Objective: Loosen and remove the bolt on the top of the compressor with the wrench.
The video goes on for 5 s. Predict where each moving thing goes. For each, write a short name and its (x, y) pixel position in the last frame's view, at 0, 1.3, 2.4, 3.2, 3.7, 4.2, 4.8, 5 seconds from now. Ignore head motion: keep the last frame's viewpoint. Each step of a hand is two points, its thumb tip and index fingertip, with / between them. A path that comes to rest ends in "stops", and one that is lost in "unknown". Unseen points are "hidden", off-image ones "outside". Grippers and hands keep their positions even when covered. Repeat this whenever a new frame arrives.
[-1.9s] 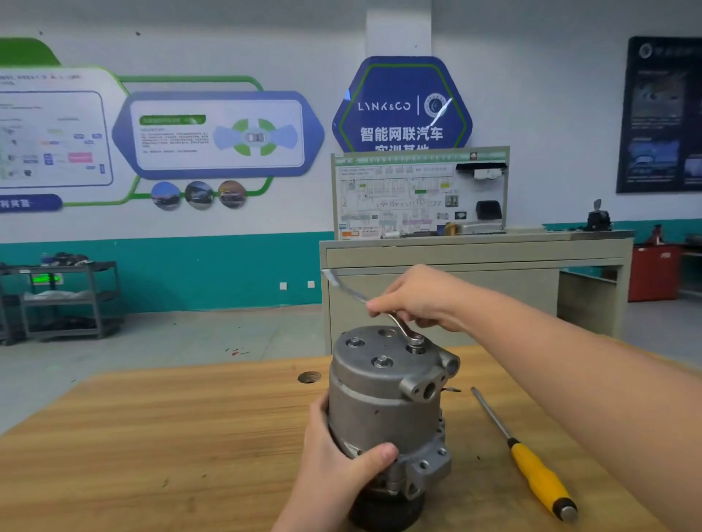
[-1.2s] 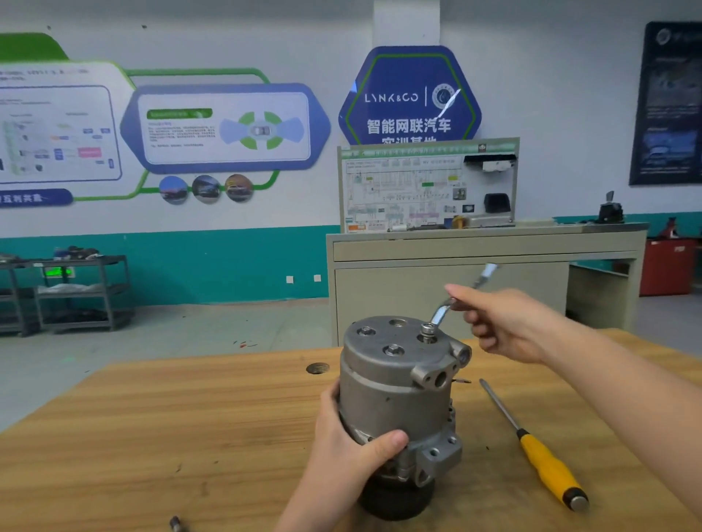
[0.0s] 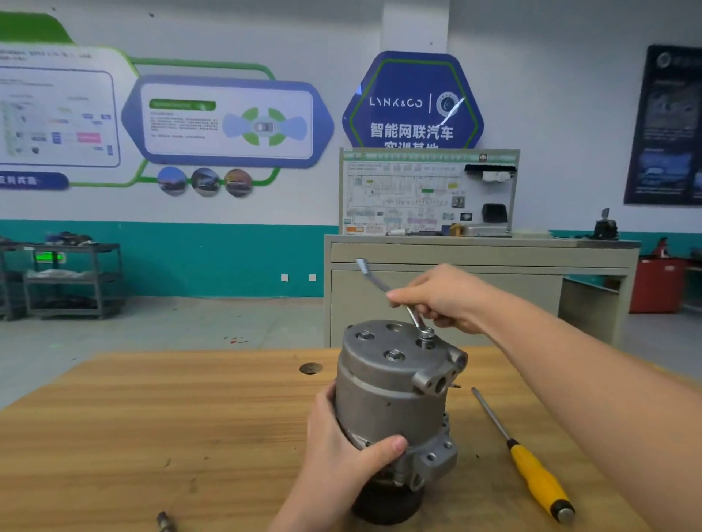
silver offset ring wrench: (395, 296) (334, 325) (361, 384) (434, 300) (454, 285) (527, 314) (482, 376) (423, 412)
grey metal compressor: (395, 417) (391, 412) (389, 411) (400, 408) (409, 409) (392, 422) stops
steel bolt: (427, 341) hidden hidden (443, 315) (506, 276) (167, 437) (146, 453) (135, 461)
left hand: (412, 451)/(347, 374) (417, 452)/(340, 367) (418, 457)/(350, 375) (428, 338)/(408, 310) (434, 317)/(432, 320) (179, 427)/(176, 427) (188, 478)/(194, 462) (180, 464)/(181, 458)
right hand: (385, 297)/(392, 309) (356, 316)/(368, 327) (381, 353)/(397, 357) (421, 287)/(424, 301) (438, 273)/(441, 285) (457, 292)/(497, 320) (410, 327)/(445, 372) (392, 358)/(400, 395)

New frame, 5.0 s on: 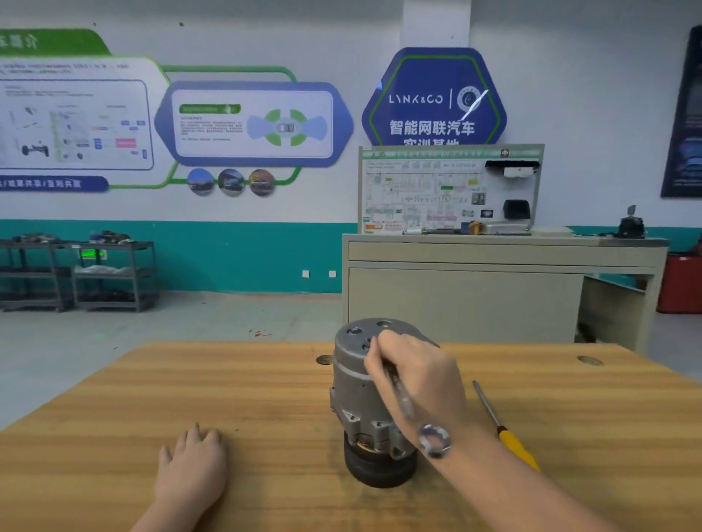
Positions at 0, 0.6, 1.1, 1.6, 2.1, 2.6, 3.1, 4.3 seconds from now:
silver offset ring wrench: (401, 393) (486, 372) (509, 351) (485, 320) (398, 282) (406, 385) (507, 371) (339, 334)
grey metal compressor: (377, 404) (388, 401) (388, 392) (389, 398) (389, 398) (382, 401) (390, 399) (389, 406)
steel bolt: (204, 434) (198, 477) stops
steel bolt: (388, 345) (401, 347) (415, 345) (420, 336) (429, 343) (424, 343) (416, 342) hidden
left hand: (215, 434)/(216, 430) (347, 323)/(366, 327) (408, 423)/(335, 342) (405, 429)/(366, 364) (405, 428)/(376, 361) (398, 430)/(371, 373) (399, 432)/(368, 372) (395, 438)/(355, 362)
right hand: (382, 350)/(382, 378) (421, 333)/(449, 355) (525, 312)/(503, 337) (481, 312)/(494, 312) (400, 297)/(400, 302) (392, 364)/(403, 381) (503, 371)/(473, 362) (340, 345)/(356, 337)

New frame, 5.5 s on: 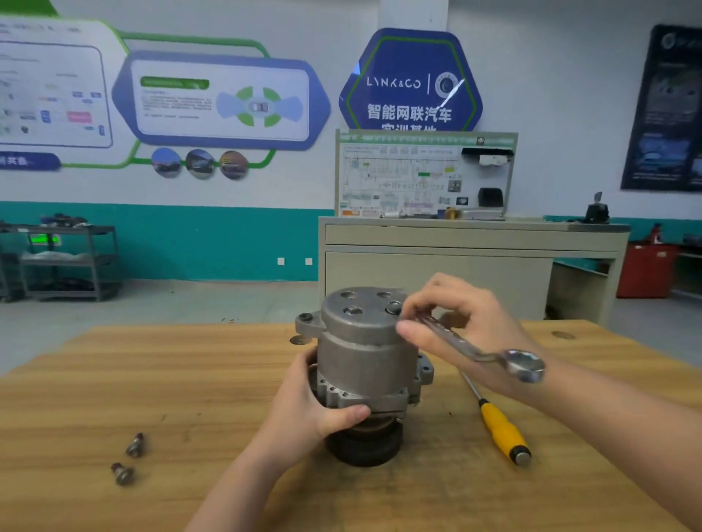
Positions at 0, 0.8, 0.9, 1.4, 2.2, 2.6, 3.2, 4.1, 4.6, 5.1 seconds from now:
silver offset ring wrench: (455, 340) (300, 308) (393, 335) (399, 275) (457, 283) (304, 285) (440, 276) (435, 275) (329, 319) (417, 272)
left hand: (374, 418)/(331, 346) (376, 416)/(333, 346) (377, 415)/(339, 346) (378, 413)/(337, 337) (379, 410)/(336, 340) (376, 408)/(337, 340) (377, 411)/(339, 338) (377, 412)/(343, 336) (372, 414)/(347, 347) (375, 412)/(343, 337)
right hand: (393, 322)/(398, 327) (321, 315)/(337, 308) (345, 329)/(370, 325) (391, 274)/(397, 281) (450, 278)/(448, 287) (317, 293)/(340, 296) (424, 274)/(427, 277) (424, 266)/(427, 278) (314, 324)/(344, 322) (411, 263)/(403, 277)

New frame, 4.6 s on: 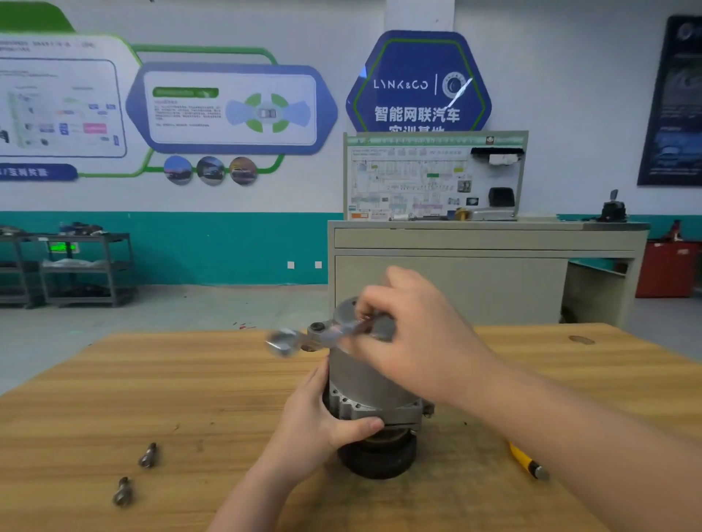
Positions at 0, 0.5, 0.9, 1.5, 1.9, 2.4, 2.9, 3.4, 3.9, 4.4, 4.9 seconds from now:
silver offset ring wrench: (340, 331) (429, 279) (326, 329) (399, 276) (443, 355) (513, 297) (358, 271) (380, 333) (469, 284) (456, 232) (488, 306)
steel bolt: (412, 315) (410, 316) (411, 315) (413, 314) (421, 307) (432, 295) (430, 295) (427, 294) (424, 294) (399, 200) (123, 425)
left hand: (385, 426)/(358, 357) (388, 425)/(354, 346) (384, 424)/(359, 357) (393, 427)/(354, 350) (379, 386)/(319, 320) (420, 306)/(422, 300) (420, 310)/(393, 305) (392, 342)/(387, 307) (427, 315)/(425, 315) (390, 238)/(395, 241) (120, 451)/(118, 451)
right hand: (325, 337)/(355, 334) (422, 270)/(414, 284) (323, 339)/(357, 325) (382, 262)/(393, 280) (383, 333)/(398, 337) (472, 288)/(475, 293) (362, 274)/(372, 280) (381, 314)/(385, 313) (459, 274)/(458, 288) (442, 218)/(452, 229) (433, 275)/(448, 306)

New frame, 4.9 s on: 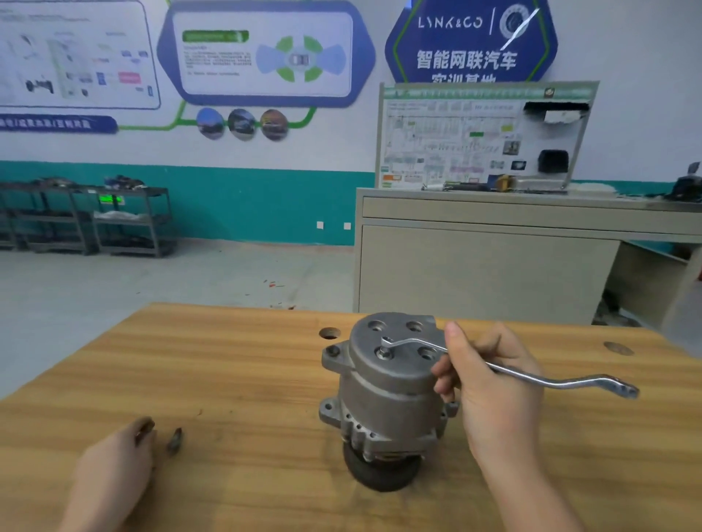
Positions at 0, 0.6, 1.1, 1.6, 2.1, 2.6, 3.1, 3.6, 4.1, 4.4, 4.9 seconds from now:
silver offset ring wrench: (505, 370) (486, 395) (482, 411) (498, 335) (390, 309) (526, 404) (341, 300) (524, 379) (326, 303) (510, 386) (315, 319)
steel bolt: (144, 430) (174, 422) (199, 416) stops
steel bolt: (384, 352) (381, 349) (379, 353) (413, 353) (406, 355) (405, 354) (403, 354) (403, 351) (400, 344) (399, 340) (403, 349)
left hand: (149, 435)/(148, 433) (230, 400)/(228, 385) (341, 327)/(360, 317) (377, 370)/(368, 324) (369, 358)/(360, 323) (424, 425)/(358, 326) (412, 421)/(375, 341) (416, 425)/(376, 339) (411, 417)/(376, 343) (411, 407)/(381, 348) (415, 421)/(376, 341)
right hand: (448, 321)/(459, 362) (424, 343)/(446, 385) (430, 342)/(429, 388) (501, 332)/(492, 332) (378, 289)/(378, 303) (483, 358)/(456, 382) (340, 301)/(346, 303) (483, 376)/(474, 377) (326, 311)/(330, 313) (434, 347)/(442, 372) (300, 316)/(311, 318)

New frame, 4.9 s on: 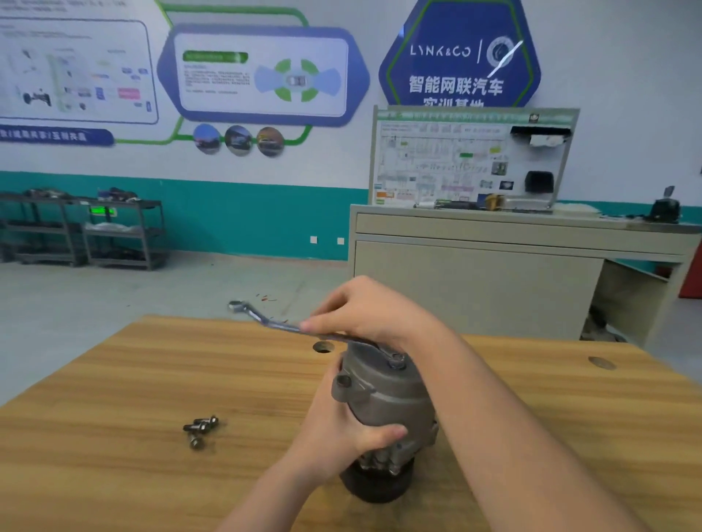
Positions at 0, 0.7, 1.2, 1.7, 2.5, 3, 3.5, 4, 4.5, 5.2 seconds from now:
silver offset ring wrench: (313, 331) (475, 342) (319, 321) (453, 331) (459, 330) (382, 395) (426, 318) (456, 407) (388, 311) (427, 317)
steel bolt: (396, 361) (397, 357) (397, 360) (397, 361) (400, 358) (400, 358) (399, 357) (383, 351) (399, 361) (399, 356)
right hand: (298, 328)/(308, 330) (511, 356)/(482, 330) (322, 334)/(331, 332) (433, 318)/(441, 325) (441, 324)/(446, 338) (367, 352)/(372, 359) (413, 315)/(415, 317) (376, 369)/(382, 358) (374, 308)/(385, 319) (419, 311)/(424, 323)

